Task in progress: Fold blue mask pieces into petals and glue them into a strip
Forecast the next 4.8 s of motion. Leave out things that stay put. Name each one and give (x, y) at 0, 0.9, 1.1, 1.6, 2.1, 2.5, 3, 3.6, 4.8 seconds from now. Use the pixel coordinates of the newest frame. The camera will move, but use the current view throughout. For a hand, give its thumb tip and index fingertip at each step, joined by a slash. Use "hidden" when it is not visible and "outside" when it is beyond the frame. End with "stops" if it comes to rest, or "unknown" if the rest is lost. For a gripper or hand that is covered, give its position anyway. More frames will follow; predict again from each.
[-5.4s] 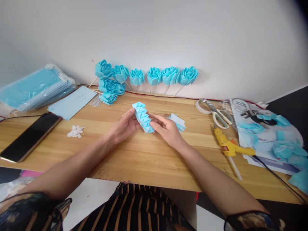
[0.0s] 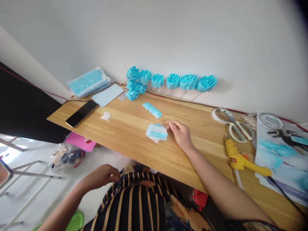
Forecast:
blue and white mask piece: hidden hidden hidden hidden (159, 132) (165, 129) (163, 126) (173, 121) (179, 116)
left hand: (123, 178)/(120, 183) (167, 110)/(165, 116) (169, 113)/(167, 121) (164, 124)/(160, 126) (167, 125)/(163, 127) (165, 126)/(164, 128) (167, 120)/(162, 126) (170, 129)/(174, 117) (162, 122)/(174, 110)
right hand: (169, 123)/(165, 124) (164, 134)/(164, 135) (168, 128)/(168, 132) (172, 125)/(170, 128) (165, 129)/(167, 132) (172, 125)/(171, 127) (170, 127)/(170, 128) (180, 120)/(180, 122) (184, 119)/(185, 116)

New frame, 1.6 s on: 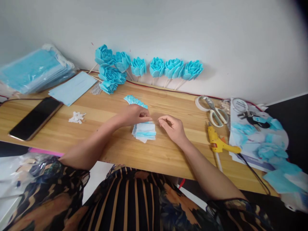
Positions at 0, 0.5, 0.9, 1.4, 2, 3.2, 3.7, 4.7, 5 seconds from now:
blue and white mask piece: hidden (146, 129) (152, 125) (150, 122) (161, 116) (166, 109) (175, 104) (149, 109) (148, 107)
left hand: (151, 119)/(146, 121) (154, 121)/(151, 123) (152, 122)/(151, 124) (154, 116)/(148, 122) (158, 125)/(162, 111) (149, 117)/(160, 102) (150, 114)/(158, 110) (153, 108)/(153, 104) (152, 107)/(152, 101)
right hand: (160, 120)/(157, 123) (152, 125)/(155, 128) (160, 120)/(158, 122) (158, 123)/(158, 124) (168, 113)/(168, 115) (172, 112)/(173, 109) (181, 106)/(182, 101) (228, 136)/(218, 126) (225, 148)/(216, 133)

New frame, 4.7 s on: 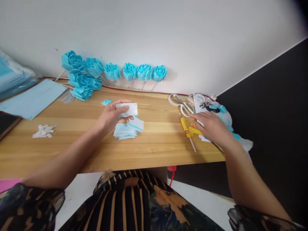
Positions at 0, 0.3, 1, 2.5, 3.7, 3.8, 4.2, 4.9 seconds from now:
yellow hot glue gun: (188, 128) (188, 128) (157, 117) (168, 123) stops
blue and white mask piece: (128, 109) (126, 107) (130, 108) (134, 113) (140, 110) (140, 110) (137, 109) (137, 110)
left hand: (131, 107)/(131, 104) (129, 106)/(130, 101) (131, 108)/(132, 99) (137, 111)/(135, 99) (140, 117)/(139, 113) (139, 114)/(135, 120) (136, 110)/(134, 114) (141, 114)/(139, 113)
right hand: (194, 122)/(186, 116) (195, 133)/(187, 123) (163, 123)/(158, 110) (142, 116)/(141, 116) (143, 115)/(146, 99) (142, 116)/(146, 99) (141, 118)/(144, 101) (145, 117)/(138, 117)

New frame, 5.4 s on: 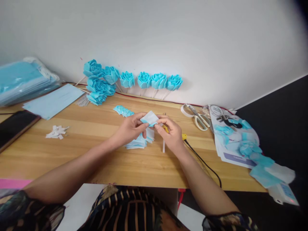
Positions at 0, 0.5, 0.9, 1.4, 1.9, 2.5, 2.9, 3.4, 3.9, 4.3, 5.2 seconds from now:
yellow hot glue gun: (167, 129) (167, 129) (167, 129) (167, 129) (167, 129) (167, 129) (167, 129) (167, 129) (167, 129) (167, 129) (193, 119)
blue and white mask piece: (150, 119) (150, 119) (151, 120) (158, 122) (156, 123) (151, 129) (151, 129) (156, 127) (156, 123) (153, 123) (151, 118)
left hand: (150, 124)/(153, 118) (150, 125)/(149, 108) (150, 126)/(150, 106) (149, 123)/(148, 128) (151, 126)/(149, 130) (151, 124)/(148, 128) (152, 124)/(148, 128) (151, 125)/(149, 129) (152, 127)/(149, 133) (149, 123)/(144, 130) (149, 119)/(143, 127)
right hand: (155, 125)/(155, 125) (153, 126)/(155, 118) (152, 126)/(153, 115) (152, 129)/(152, 124) (153, 127)/(153, 120) (158, 126)/(154, 127) (158, 126)/(152, 125) (150, 130)/(149, 119) (154, 127)/(153, 117) (172, 118)/(169, 109) (184, 122)/(183, 110)

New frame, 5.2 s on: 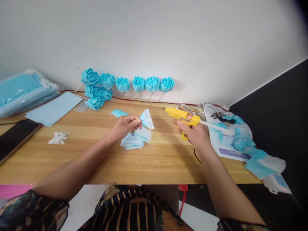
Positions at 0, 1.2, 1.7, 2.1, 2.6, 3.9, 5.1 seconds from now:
yellow hot glue gun: (184, 117) (173, 127) (174, 127) (180, 124) (173, 128) stops
blue and white mask piece: (146, 119) (148, 121) (148, 123) (146, 119) (144, 117) (139, 110) (146, 116)
left hand: (144, 121)/(140, 128) (146, 123)/(136, 132) (145, 123)/(136, 134) (143, 118)/(134, 130) (140, 116)/(134, 128) (136, 111)/(130, 123) (143, 118)/(136, 128)
right hand: (176, 121)/(176, 110) (165, 131)/(160, 120) (164, 132)/(161, 121) (171, 129)/(166, 118) (165, 134)/(160, 121) (165, 133)/(161, 120) (166, 130)/(164, 112)

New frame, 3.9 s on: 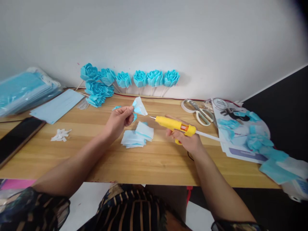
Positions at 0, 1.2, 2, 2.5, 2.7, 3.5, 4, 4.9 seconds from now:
blue and white mask piece: (140, 107) (147, 113) (143, 109) (146, 111) (147, 113) (146, 112) (148, 115) (150, 119)
left hand: (136, 107)/(131, 120) (144, 114)/(136, 126) (141, 110)/(134, 123) (145, 116)/(137, 127) (145, 119)/(139, 128) (144, 116)/(140, 123) (145, 119)/(140, 125) (147, 122)/(144, 127)
right hand: (168, 131)/(164, 117) (169, 128)/(168, 108) (149, 121)/(143, 118) (151, 119)/(150, 119) (151, 119)/(151, 119) (151, 118)/(152, 105) (150, 122)/(149, 107) (149, 122)/(148, 108)

